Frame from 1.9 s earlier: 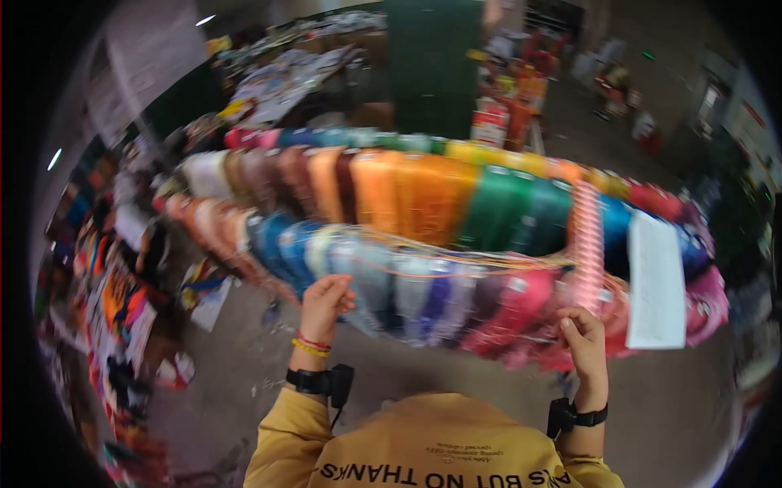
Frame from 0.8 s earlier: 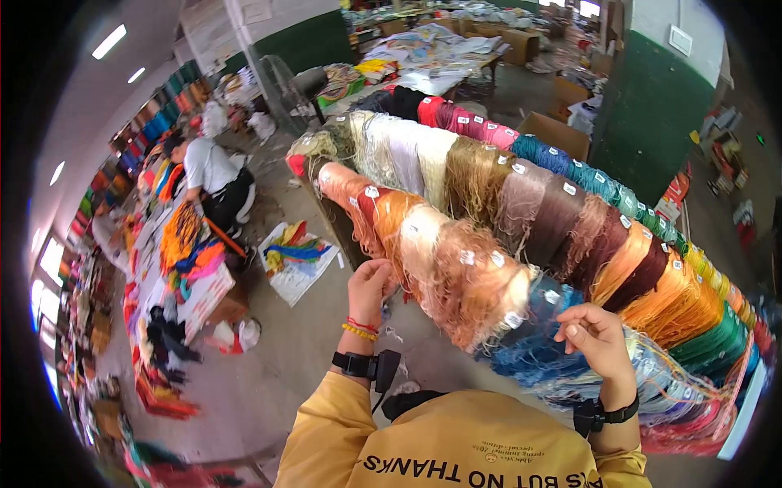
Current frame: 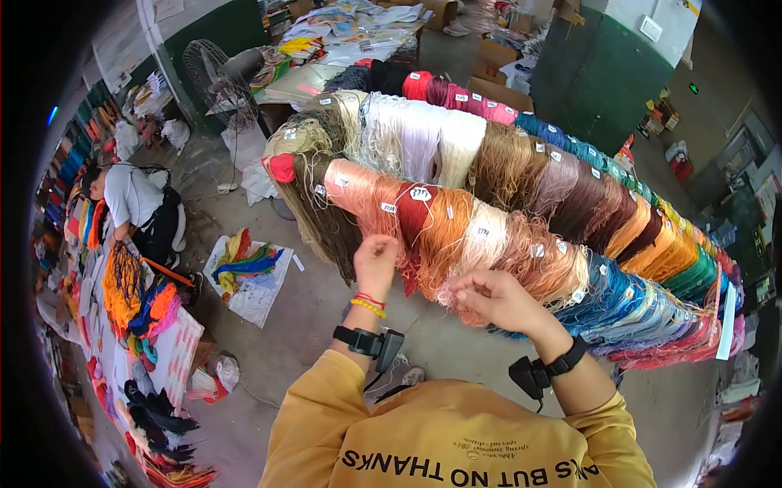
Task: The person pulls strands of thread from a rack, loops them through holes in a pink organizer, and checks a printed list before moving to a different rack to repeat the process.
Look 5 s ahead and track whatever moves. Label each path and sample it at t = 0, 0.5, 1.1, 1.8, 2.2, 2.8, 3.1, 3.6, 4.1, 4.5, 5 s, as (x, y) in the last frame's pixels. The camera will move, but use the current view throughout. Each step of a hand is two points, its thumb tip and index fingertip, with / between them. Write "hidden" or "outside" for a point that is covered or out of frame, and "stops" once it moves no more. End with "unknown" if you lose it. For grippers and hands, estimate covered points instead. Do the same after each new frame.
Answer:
light orange thread strand: hidden hidden hidden (437, 249) (425, 246) (423, 259) (425, 261) (417, 253) (331, 333) (372, 318) (599, 332)
left hand: (395, 240)/(394, 240) (425, 249)/(422, 249) (427, 250)/(426, 243) (417, 254)/(429, 254) (416, 262)/(425, 260) (419, 270)/(424, 272) (419, 270)/(425, 273) (397, 282)/(403, 284) (216, 403)/(220, 401) (389, 307)/(389, 306) (593, 326)/(586, 325)
right hand: (460, 297)/(455, 294) (452, 288)/(450, 290) (447, 290)/(444, 293) (453, 282)/(454, 276) (450, 239)/(445, 211) (427, 260)/(428, 264) (428, 261)/(429, 265) (454, 245)/(453, 213) (457, 239)/(457, 208) (398, 316)/(377, 278) (601, 344)/(599, 342)

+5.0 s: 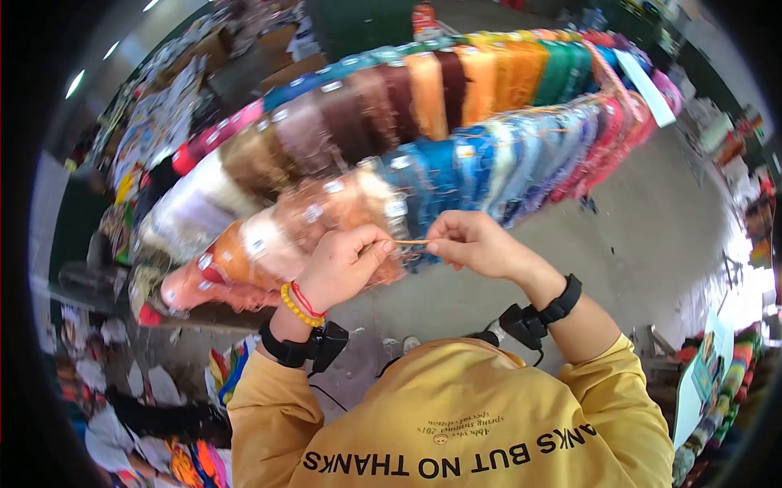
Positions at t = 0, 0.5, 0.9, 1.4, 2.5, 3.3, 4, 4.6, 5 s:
light orange thread strand: (412, 242) (683, 187) (694, 191) (683, 158) (635, 100) (631, 99) (626, 101) (640, 97) (640, 99)
left hand: (389, 246)/(387, 249) (659, 185)/(653, 192) (669, 184)/(666, 189) (663, 131)/(662, 132) (634, 100)/(630, 97) (628, 100)/(626, 98) (625, 103)/(622, 100) (643, 95)/(644, 97) (639, 93)/(640, 96)
right hand: (431, 249)/(430, 246) (707, 186)/(692, 185) (719, 181)/(714, 183) (712, 146)/(708, 146) (638, 99)/(637, 96) (637, 96)/(635, 96) (633, 103)/(631, 100) (641, 100)/(638, 96) (640, 98)/(637, 94)

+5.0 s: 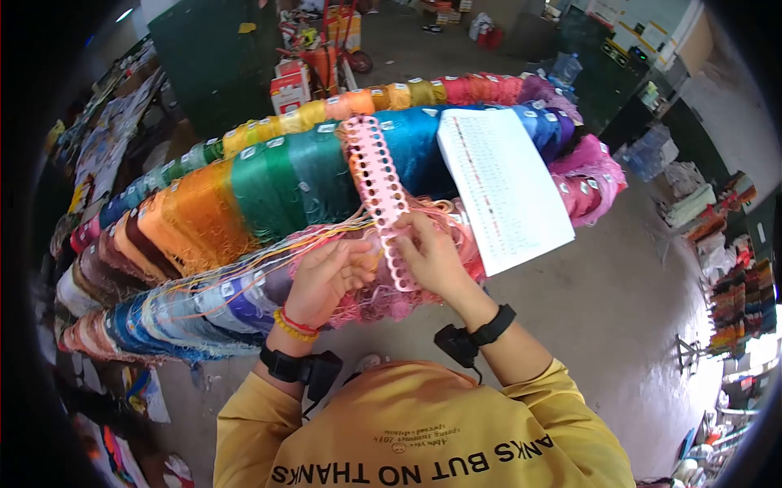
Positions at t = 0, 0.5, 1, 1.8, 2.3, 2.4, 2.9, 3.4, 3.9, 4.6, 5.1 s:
light orange thread strand: (379, 248) (360, 251) (351, 254) (355, 254) (349, 252) (350, 251) (374, 262) (386, 280) (269, 259) (295, 251) (295, 251)
left hand: (346, 248)/(368, 247) (329, 250)/(332, 248) (299, 252)/(306, 264) (300, 248)/(309, 259) (282, 240)/(299, 254) (281, 240)/(301, 251) (351, 257)/(377, 249) (367, 272)/(384, 279) (140, 253)/(145, 277) (374, 275)/(375, 275) (389, 266)/(391, 270)
right hand: (402, 238)/(403, 226) (399, 241)/(400, 230) (407, 232)/(407, 224) (408, 232)/(407, 224) (408, 231)/(406, 222) (409, 231)/(407, 223) (401, 256)/(400, 245) (415, 258)/(419, 273) (411, 247)/(409, 262) (449, 280)/(451, 270) (489, 265)/(491, 237)

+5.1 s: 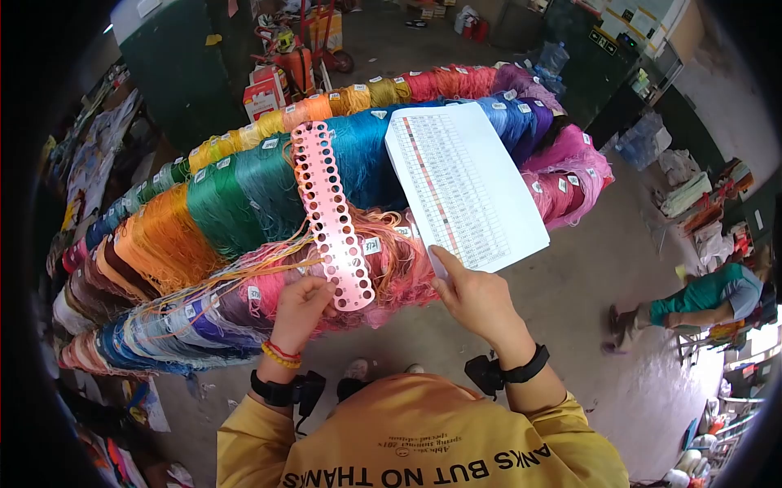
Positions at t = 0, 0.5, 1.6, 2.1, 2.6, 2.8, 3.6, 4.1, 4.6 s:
left hand: (332, 287)/(335, 291) (332, 285)/(334, 290) (439, 294)/(437, 299) (559, 475)/(554, 475) outside outside (644, 399)/(641, 400) outside outside
right hand: (439, 284)/(441, 252) (432, 262)/(443, 224) (538, 357)/(555, 344) outside outside outside outside outside unknown

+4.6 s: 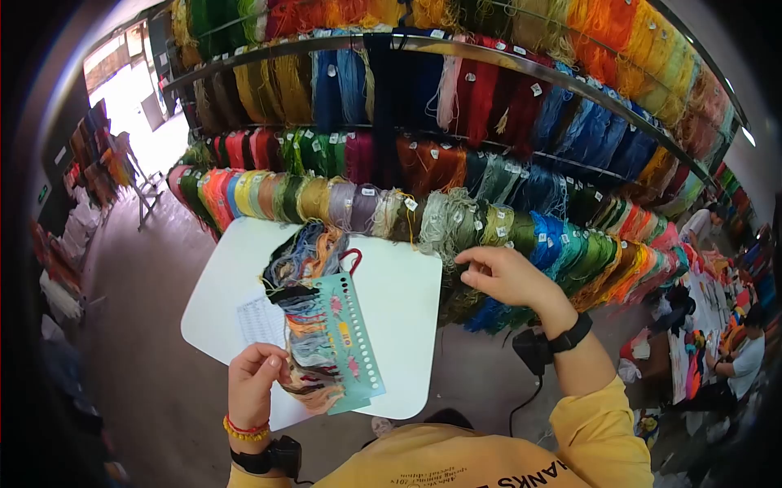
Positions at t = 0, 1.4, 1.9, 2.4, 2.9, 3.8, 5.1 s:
left hand: (277, 358)/(284, 356) (417, 158)/(416, 160) (359, 164)/(354, 165) (423, 167)/(418, 170) (429, 165)/(427, 166) stops
right hand: (468, 279)/(464, 263) (455, 167)/(442, 154) (454, 163)/(443, 154) (454, 163)/(445, 157) (452, 163)/(443, 154) (452, 165)/(437, 153) (443, 164)/(427, 148)

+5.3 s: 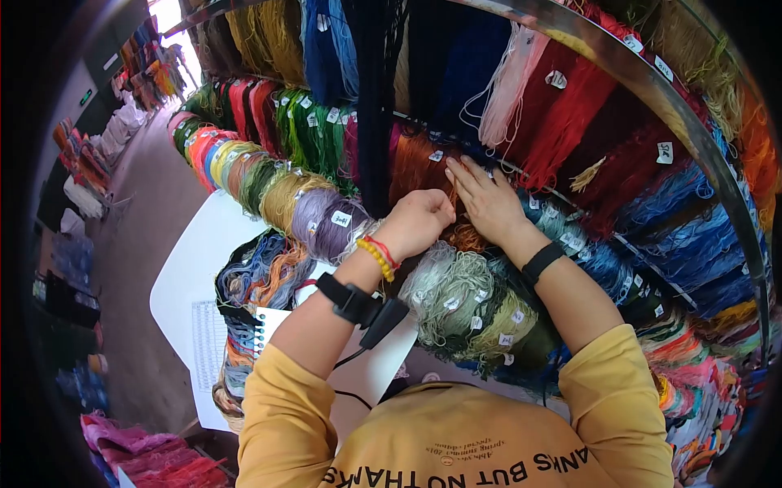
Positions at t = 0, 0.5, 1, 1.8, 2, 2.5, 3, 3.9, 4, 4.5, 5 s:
rust orange thread strand: (453, 199) (277, 341) (288, 469) outside outside outside outside hidden hidden hidden hidden
left hand: (450, 214)/(449, 220) (165, 477)/(172, 474) unknown
right hand: (471, 203)/(453, 169) (468, 198)/(453, 172) (472, 221)/(454, 185) (458, 184)/(468, 152) (455, 186)/(468, 149) (470, 190)/(484, 162) outside unknown

